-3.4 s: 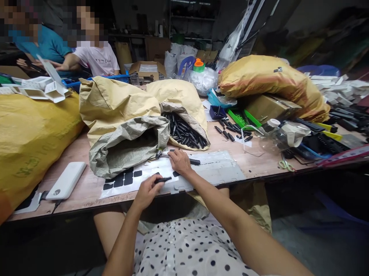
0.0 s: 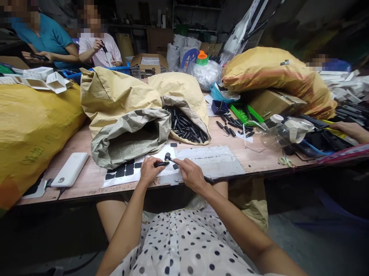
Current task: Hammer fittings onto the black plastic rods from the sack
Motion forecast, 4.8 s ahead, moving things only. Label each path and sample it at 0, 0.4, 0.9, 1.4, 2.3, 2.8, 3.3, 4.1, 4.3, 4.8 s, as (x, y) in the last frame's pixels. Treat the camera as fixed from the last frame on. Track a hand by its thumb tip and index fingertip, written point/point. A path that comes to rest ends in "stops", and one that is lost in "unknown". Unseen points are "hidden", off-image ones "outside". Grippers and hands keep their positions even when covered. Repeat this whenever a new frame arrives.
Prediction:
small hammer with black handle: (188, 169) (185, 168) (180, 153) (179, 153) (178, 153) (178, 153) (178, 152) (187, 167) (187, 170) (183, 168)
black plastic rod: (161, 164) (162, 164) (162, 166) (169, 200) hidden hidden hidden hidden hidden hidden
left hand: (162, 166)/(163, 163) (163, 166)/(163, 164) (163, 166)/(163, 164) (170, 204)/(171, 201) (149, 132)/(148, 131) unknown
right hand: (179, 166)/(171, 159) (175, 164)/(167, 158) (172, 151)/(169, 148) (171, 151)/(169, 149) (170, 152)/(169, 150) (170, 152)/(169, 150) (170, 151)/(169, 150) (179, 163)/(172, 157) (179, 166)/(171, 160) (173, 165)/(166, 160)

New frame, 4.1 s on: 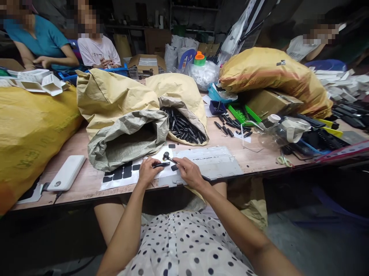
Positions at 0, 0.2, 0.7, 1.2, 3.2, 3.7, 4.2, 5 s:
small hammer with black handle: (186, 169) (186, 171) (182, 169) (179, 153) (178, 155) (177, 157) (177, 155) (178, 153)
right hand: (178, 165)/(170, 159) (178, 167)/(170, 161) (172, 166)/(165, 161) (170, 151)/(167, 149) (170, 154)/(168, 154) (169, 155)/(168, 155) (168, 154)/(167, 153) (169, 152)/(168, 150)

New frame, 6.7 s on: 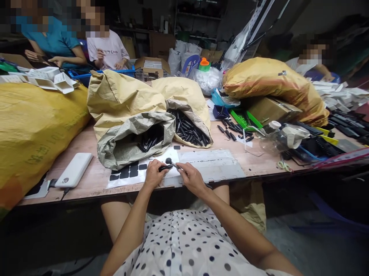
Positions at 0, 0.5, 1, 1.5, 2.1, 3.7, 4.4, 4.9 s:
small hammer with black handle: (188, 173) (195, 163) (194, 163) (193, 163) (194, 163) (198, 163) stops
black plastic rod: (165, 167) (171, 203) hidden hidden hidden hidden hidden hidden
black plastic rod: hidden hidden hidden hidden (167, 168) (168, 169) (174, 206) hidden
left hand: (166, 169)/(166, 167) (171, 205)/(173, 203) (164, 167)/(164, 170) (143, 147)/(141, 147) (166, 170)/(168, 168) (167, 171)/(169, 168) (172, 209)/(175, 207) (174, 209)/(175, 207)
right hand: (179, 169)/(173, 164) (187, 161)/(183, 158) (186, 161)/(182, 158) (185, 161)/(182, 158) (186, 160)/(182, 157) (190, 159)/(185, 156) stops

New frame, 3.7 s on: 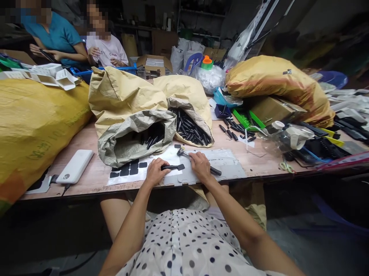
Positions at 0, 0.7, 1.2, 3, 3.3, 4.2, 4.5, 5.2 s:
small hammer with black handle: (199, 162) (197, 161) (198, 160) (199, 154) (198, 153) (194, 153) stops
black plastic rod: (169, 167) (173, 204) hidden hidden hidden hidden hidden hidden
left hand: (167, 169)/(169, 167) (171, 207)/(174, 205) (174, 207)/(175, 205) (178, 216)/(177, 217) unknown
right hand: (191, 158)/(186, 154) (190, 158)/(187, 155) (190, 156)/(187, 154) (191, 151)/(189, 149) (191, 150)/(189, 148) (187, 151)/(186, 148) stops

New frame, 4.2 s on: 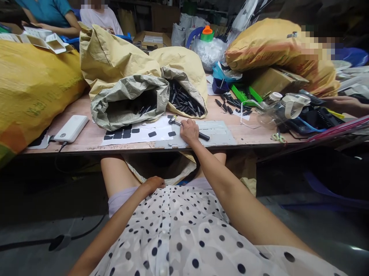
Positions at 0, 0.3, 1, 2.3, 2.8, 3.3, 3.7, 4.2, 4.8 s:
small hammer with black handle: (189, 129) (188, 129) (188, 129) (190, 134) (190, 136) (191, 134) (183, 141) (181, 146) (192, 134)
left hand: (163, 187)/(164, 189) (161, 188)/(163, 190) (162, 189)/(164, 190) (132, 110)/(128, 108) unknown
right hand: (181, 126)/(180, 124) (180, 126)/(179, 125) (181, 127)/(179, 125) (183, 131)/(181, 130) (182, 132)/(180, 131) (184, 131)/(180, 128) (178, 136)/(173, 131) (175, 141)/(168, 134) (185, 128)/(180, 124)

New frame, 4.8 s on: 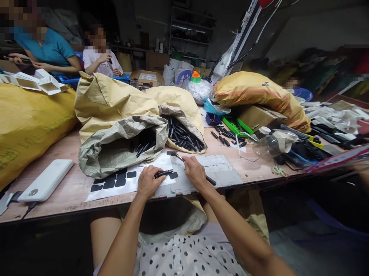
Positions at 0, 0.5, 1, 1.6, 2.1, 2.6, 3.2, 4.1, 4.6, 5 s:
small hammer with black handle: (193, 168) (191, 165) (191, 166) (191, 166) (191, 165) (188, 173) (186, 180) (189, 163) stops
black plastic rod: (163, 173) (172, 206) hidden hidden hidden hidden hidden hidden hidden hidden
black plastic rod: hidden hidden hidden hidden (161, 172) (162, 170) (161, 171) (162, 171) (163, 178) (164, 215)
left hand: (162, 176)/(163, 172) (168, 205)/(171, 204) unknown
right hand: (186, 162)/(180, 157) (184, 162)/(180, 158) (183, 162)/(180, 158) (182, 162)/(179, 158) (182, 161)/(179, 158) (181, 168)/(174, 161) (177, 176)/(168, 168) (181, 160)/(176, 156) stops

